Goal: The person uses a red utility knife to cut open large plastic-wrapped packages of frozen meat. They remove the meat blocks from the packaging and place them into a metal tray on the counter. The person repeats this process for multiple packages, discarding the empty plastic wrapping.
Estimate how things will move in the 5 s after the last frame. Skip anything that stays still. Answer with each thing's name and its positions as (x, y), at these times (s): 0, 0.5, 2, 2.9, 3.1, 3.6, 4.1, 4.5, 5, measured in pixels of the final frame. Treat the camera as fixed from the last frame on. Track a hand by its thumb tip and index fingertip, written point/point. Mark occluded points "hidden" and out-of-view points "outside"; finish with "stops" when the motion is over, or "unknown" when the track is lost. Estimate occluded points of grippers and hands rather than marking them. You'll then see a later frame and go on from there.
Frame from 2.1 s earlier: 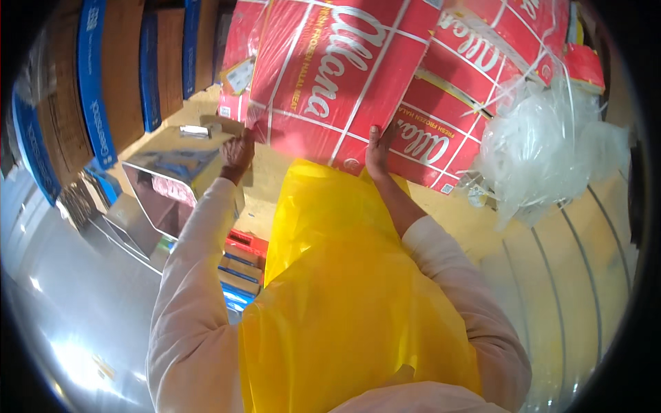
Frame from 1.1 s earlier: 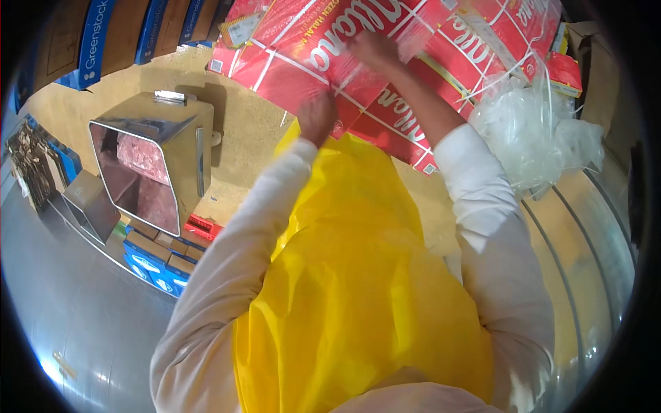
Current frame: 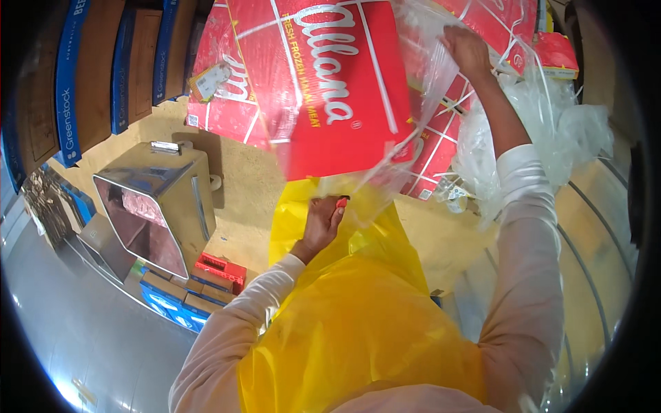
red utility knife: (342, 203) (276, 23) (215, 130) (168, 180) (189, 169) (241, 190) (232, 207) (226, 212) (229, 222)
red Allana box lid: (325, 83) (345, 65) (322, 108) (316, 120) (322, 123) (327, 125) (323, 114) (324, 104) (325, 106)
clear outer plastic wrap: (413, 93) (352, 49) (268, 151) (257, 175) (255, 180) (272, 174) (299, 181) (294, 179) (286, 170)
left hand: (342, 208)/(343, 200) (274, 28)/(272, 24) (214, 139)/(217, 132) (168, 185)/(164, 185) (192, 176)/(188, 175) (239, 196)/(239, 192) (233, 210)/(233, 218) (228, 215)/(230, 224) (232, 226)/(233, 234)
right hand: (444, 38)/(448, 33) (300, 57)/(319, 54) (270, 190)/(275, 190) (282, 214)/(286, 213) (276, 209)/(280, 209) (288, 188)/(293, 188) (372, 168)/(362, 162) (363, 161)/(351, 156) (335, 146)/(321, 142)

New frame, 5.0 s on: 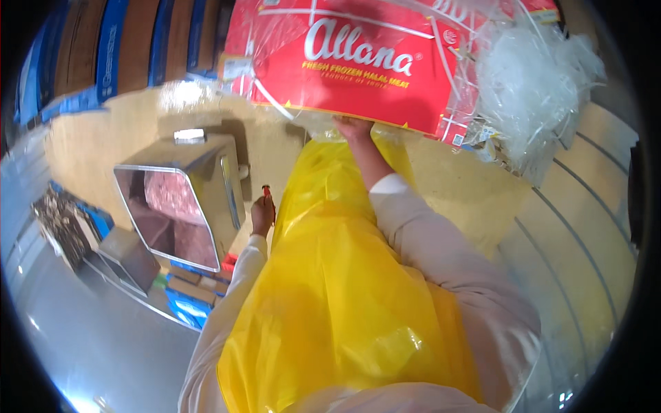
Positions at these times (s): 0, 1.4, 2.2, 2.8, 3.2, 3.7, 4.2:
red utility knife: (266, 192) (279, 97) (293, 129) (274, 154) (251, 152) (595, 65) (327, 75)
red Allana box lid: (356, 62) (362, 61) (365, 66) (346, 77) (327, 69) outside hidden
clear outer plastic wrap: (325, 126) (352, 134) (352, 11) (347, 9) (452, 44) stops
left hand: (269, 195)/(270, 205) (280, 99)/(281, 99) (294, 118)/(298, 114) (279, 144)/(286, 131) (262, 136)/(275, 132) (571, 66)/(571, 56) (343, 86)/(346, 81)
right hand: (370, 99)/(357, 95) (455, 102)/(456, 98) (451, 69)/(459, 78) (448, 82)/(464, 73) (390, 155)/(396, 95) (435, 77)/(485, 46) unknown

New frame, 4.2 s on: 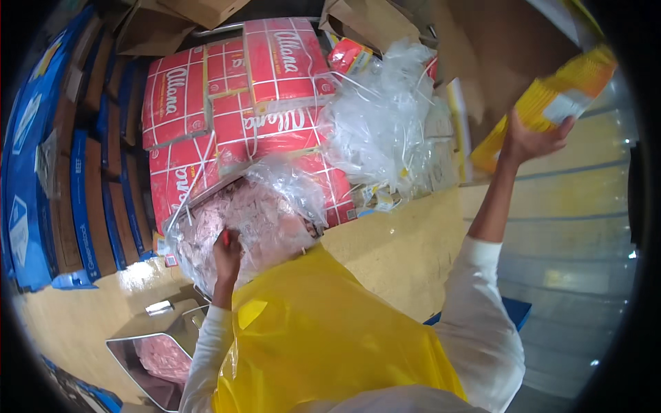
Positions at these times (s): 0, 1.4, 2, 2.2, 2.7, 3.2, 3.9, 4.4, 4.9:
red utility knife: (226, 237) (257, 177) (208, 275) (197, 302) (242, 226) (251, 236) (265, 250) (245, 260) (235, 229)
clear plastic meat bag: (253, 222) (269, 245) (256, 247) (258, 247) (274, 235) (289, 235) (291, 251) stops
left hand: (238, 240)/(239, 236) (260, 182)/(257, 181) (202, 287)/(201, 285) (199, 307)/(199, 309) (250, 228)/(252, 234) (282, 231)/(280, 234) (267, 250)/(276, 252) (248, 258)/(256, 262) (243, 233)/(244, 238)
right hand: (514, 102)/(571, 118) (309, 203)/(306, 201) (265, 203)/(258, 194) (261, 211)/(251, 200) (264, 210)/(262, 205) (286, 177)/(285, 176) (287, 186)/(289, 184) (285, 185)/(286, 183) (283, 186)/(283, 184)

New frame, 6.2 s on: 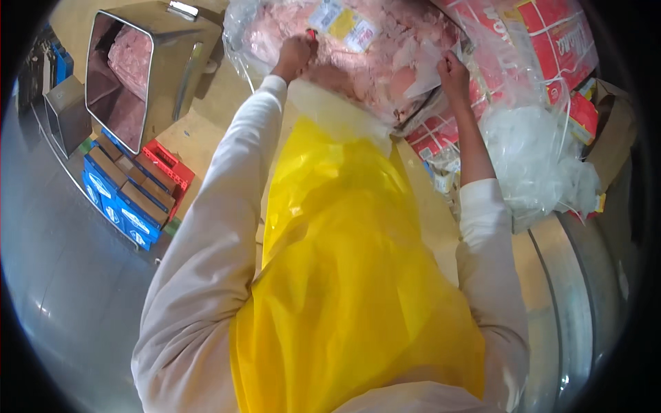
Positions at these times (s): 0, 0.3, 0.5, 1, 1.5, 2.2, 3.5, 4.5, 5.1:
red utility knife: (311, 36) (315, 26) (299, 4) (419, 60) (386, 61) (348, 82) (208, 172) (361, 85) (433, 37)
frozen meat block: (351, 54) (351, 54) (351, 54) (351, 54) (351, 54) (350, 33) (126, 107) (124, 76) (124, 76)
clear plastic meat bag: (346, 98) (353, 98) (357, 92) (348, 88) (359, 101) (368, 66) (183, 108) (561, 168) (526, 154)
white and yellow label: (343, 25) (343, 25) (350, 25) (400, 53) (420, 83) (439, 54) (192, 11) (579, 242) hidden
left hand: (310, 43)/(311, 48) (315, 23)/(312, 28) (316, 0)/(305, 13) (425, 73)/(419, 68) (395, 73)/(390, 57) (340, 90)/(345, 82) (204, 167)/(208, 164) (356, 99)/(355, 77) (421, 38)/(420, 33)
right hand: (440, 63)/(442, 63) (439, 60)/(441, 59) (437, 60)/(443, 49) (448, 74)/(446, 53) (440, 79)/(442, 72) (462, 58)/(456, 62) (219, 9)/outside (581, 200)/(588, 217) (359, 94)/(366, 82)

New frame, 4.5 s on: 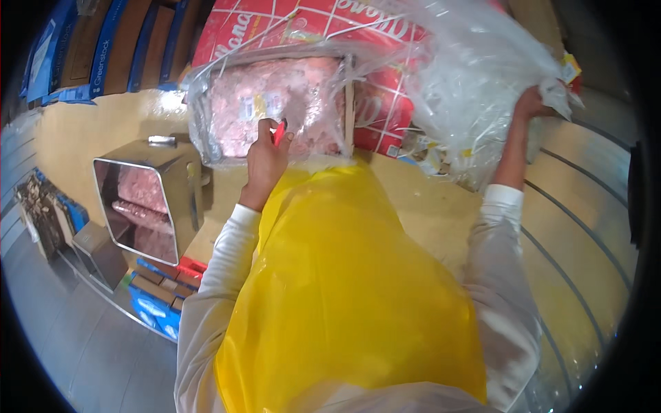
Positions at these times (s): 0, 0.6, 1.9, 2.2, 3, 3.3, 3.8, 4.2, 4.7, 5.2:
red utility knife: (280, 131) (328, 61) hidden (316, 68) (291, 73) (295, 67) (289, 73) (238, 122) (202, 106) (239, 83)
brown cardboard box base: (279, 108) (279, 108) (279, 108) (279, 108) (269, 125) (273, 126) (271, 123) (270, 124) (273, 110) (283, 99)
frozen meat block: (277, 106) (277, 106) (277, 106) (277, 106) (269, 121) (273, 124) (269, 121) (271, 122) (278, 105) (293, 91)
clear plastic meat bag: (485, 62) (464, 79) stops
clear plastic meat bag: (284, 108) (284, 108) (284, 108) (284, 108) (269, 122) (274, 123) (271, 120) (267, 118) (271, 105) (281, 91)
white and yellow label: (262, 106) (262, 106) (262, 106) (262, 106) (262, 106) (262, 106) (262, 106) (262, 106) (246, 89) (265, 67)
left hand: (283, 142)/(273, 129) (321, 69)/(319, 66) (327, 66)/(325, 67) (312, 74)/(313, 72) (284, 83)/(284, 79) (288, 78)/(289, 75) (288, 84)/(285, 86) (230, 132)/(232, 126) (203, 110)/(204, 117) (239, 91)/(238, 95)
right hand: (518, 65)/(540, 70) (303, 139)/(301, 127) (332, 130)/(328, 113) (333, 132)/(331, 115) (335, 127)/(334, 113) (335, 127)/(335, 114) (332, 129)/(332, 114) (337, 125)/(335, 111) (337, 117)/(340, 101) (308, 72)/(306, 60)

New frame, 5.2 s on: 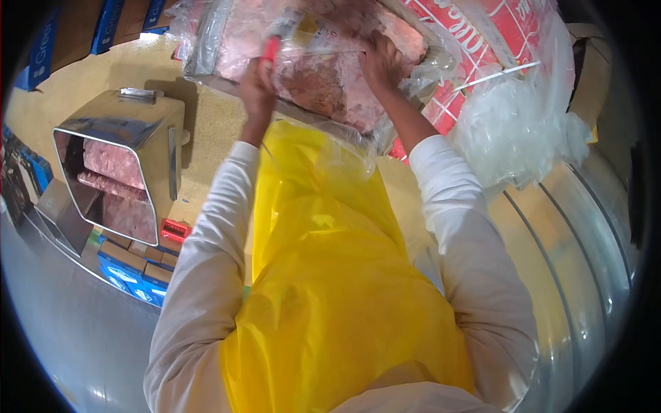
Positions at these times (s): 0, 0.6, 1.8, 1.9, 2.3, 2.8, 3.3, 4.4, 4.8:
red utility knife: (271, 50) (369, 144) (304, 56) (293, 56) (299, 40) (307, 19) (366, 92) outside (276, 161)
frozen meat block: (322, 57) (322, 57) (322, 57) (322, 57) (322, 57) (322, 57) (322, 57) (404, 54) (407, 52)
clear plastic meat bag: (322, 72) (363, 109) (348, 115) (344, 114) (337, 113) (344, 111) (349, 114) (443, 55) (385, 194)
white and yellow label: (310, 33) (310, 33) (310, 33) (310, 33) (312, 32) (329, 33) hidden (554, 74) (461, 221)
left hand: (269, 63)/(265, 66) (370, 156)/(365, 153) (304, 58)/(306, 69) (293, 58)/(296, 70) (281, 34)/(288, 42) (313, 21)/(304, 20) (373, 113)/(366, 86) outside (288, 163)/(283, 156)
right hand: (362, 56)/(365, 40) (409, 62)/(407, 68) (421, 81)/(424, 87) (421, 84)/(423, 87) (421, 83)/(421, 86) (406, 86)/(415, 68) (415, 95)/(409, 84) (585, 102)/(574, 89) (476, 226)/(469, 210)

